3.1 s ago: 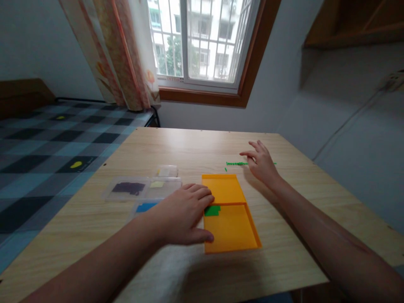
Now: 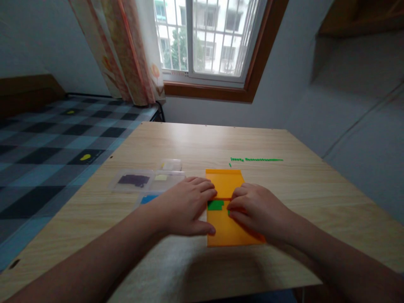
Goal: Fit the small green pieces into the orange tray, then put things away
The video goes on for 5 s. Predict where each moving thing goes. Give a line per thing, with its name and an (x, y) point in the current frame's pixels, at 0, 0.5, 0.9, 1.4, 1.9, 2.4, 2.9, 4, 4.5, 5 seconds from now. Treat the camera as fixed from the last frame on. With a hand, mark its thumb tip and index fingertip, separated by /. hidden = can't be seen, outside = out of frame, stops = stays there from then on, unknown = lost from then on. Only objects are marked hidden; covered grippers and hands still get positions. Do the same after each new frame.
small green piece: (229, 213) (227, 212) (223, 208) stops
small green piece: (246, 160) (246, 160) (246, 160) (246, 160) (246, 160) (246, 160) (246, 160) (244, 175) (232, 216) (232, 216)
right hand: (231, 211)/(232, 216) (232, 214)/(229, 219) (229, 211)/(230, 217) (230, 211)/(231, 218) (230, 211)/(233, 217) (236, 193)/(233, 196) (252, 161)/(247, 157) (246, 177)/(243, 179) (234, 214)/(234, 217) (236, 217)/(233, 222)

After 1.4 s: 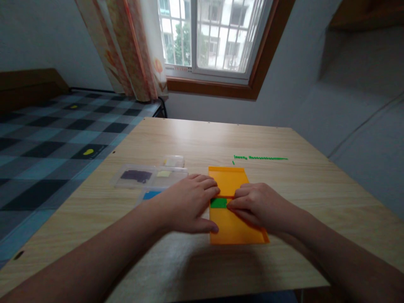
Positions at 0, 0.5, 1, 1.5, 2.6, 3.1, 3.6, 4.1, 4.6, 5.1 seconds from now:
small green piece: (250, 157) (250, 157) (250, 157) (250, 157) (248, 173) (235, 214) (235, 214) (229, 206) (227, 205) (226, 204)
right hand: (233, 209)/(234, 216) (233, 209)/(236, 215) (239, 191)/(236, 194) (255, 159)/(250, 154) (249, 175)/(246, 177) (237, 212)/(236, 215) (239, 215)/(236, 220) (235, 209)/(232, 214) (236, 210)/(232, 215) (234, 208)/(231, 213)

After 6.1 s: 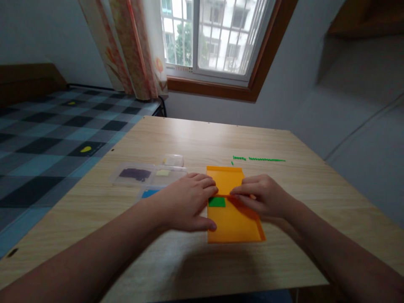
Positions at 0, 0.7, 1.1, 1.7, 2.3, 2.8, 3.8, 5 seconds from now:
small green piece: (232, 163) (237, 164) (241, 166) (230, 198) (230, 204) (228, 200) stops
left hand: (216, 229)/(218, 199) (217, 220)/(218, 196) (218, 219)/(218, 196) (216, 225)/(218, 198) stops
right hand: (236, 195)/(231, 199) (244, 160)/(235, 165) (243, 166)/(240, 165) (235, 197)/(232, 201) (236, 206)/(233, 211) (237, 205)/(232, 211) (235, 206)/(235, 211) (239, 161)/(234, 157)

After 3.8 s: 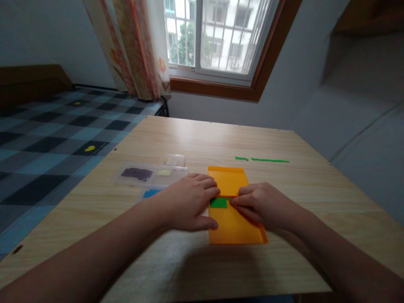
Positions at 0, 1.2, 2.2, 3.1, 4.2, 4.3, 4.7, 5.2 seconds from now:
small green piece: (235, 157) (237, 157) (248, 162) (233, 208) (230, 203) stops
right hand: (237, 207)/(236, 213) (242, 161)/(236, 157) (251, 163)/(250, 165) (238, 209)/(238, 216) (235, 207)/(234, 212) (236, 208)/(236, 214) (235, 209)/(237, 214) (255, 160)/(252, 162)

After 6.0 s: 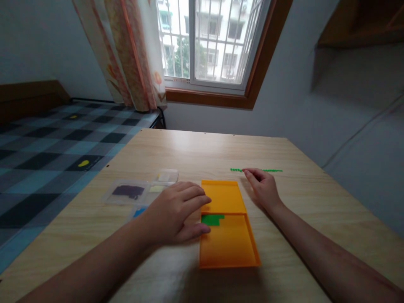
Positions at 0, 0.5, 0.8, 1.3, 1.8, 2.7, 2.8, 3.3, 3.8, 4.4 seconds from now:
small green piece: (231, 170) (231, 170) (233, 169) (234, 172) (245, 184) (230, 231) (228, 230) (227, 230) (225, 227) (222, 221)
left hand: (212, 226)/(212, 204) (207, 210)/(209, 204) (206, 209)/(205, 207) (206, 208)/(204, 207) (206, 211)/(202, 210) (213, 245)/(218, 208) (212, 250)/(218, 208) (212, 258)/(219, 210) (211, 258)/(219, 211) (212, 259)/(220, 213)
right hand: (246, 172)/(242, 172) (247, 171)/(236, 165) (242, 172)/(231, 166) (235, 174)/(231, 173) (246, 183)/(243, 186) (234, 229)/(230, 235) (231, 228)/(228, 233) (236, 231)/(232, 237) (232, 229)/(228, 234) (230, 224)/(229, 230)

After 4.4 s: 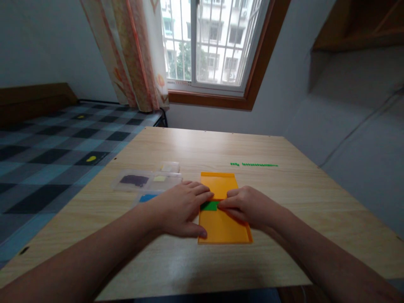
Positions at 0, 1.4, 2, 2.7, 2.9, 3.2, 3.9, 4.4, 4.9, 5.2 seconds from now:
small green piece: (232, 164) (232, 163) (236, 171) (225, 210) (222, 210) (223, 211) (220, 206) stops
right hand: (226, 211)/(225, 216) (236, 172)/(231, 161) (238, 173)/(236, 173) (228, 211)/(225, 216) (225, 209)/(223, 214) (230, 212)/(224, 220) (227, 210)/(222, 216) stops

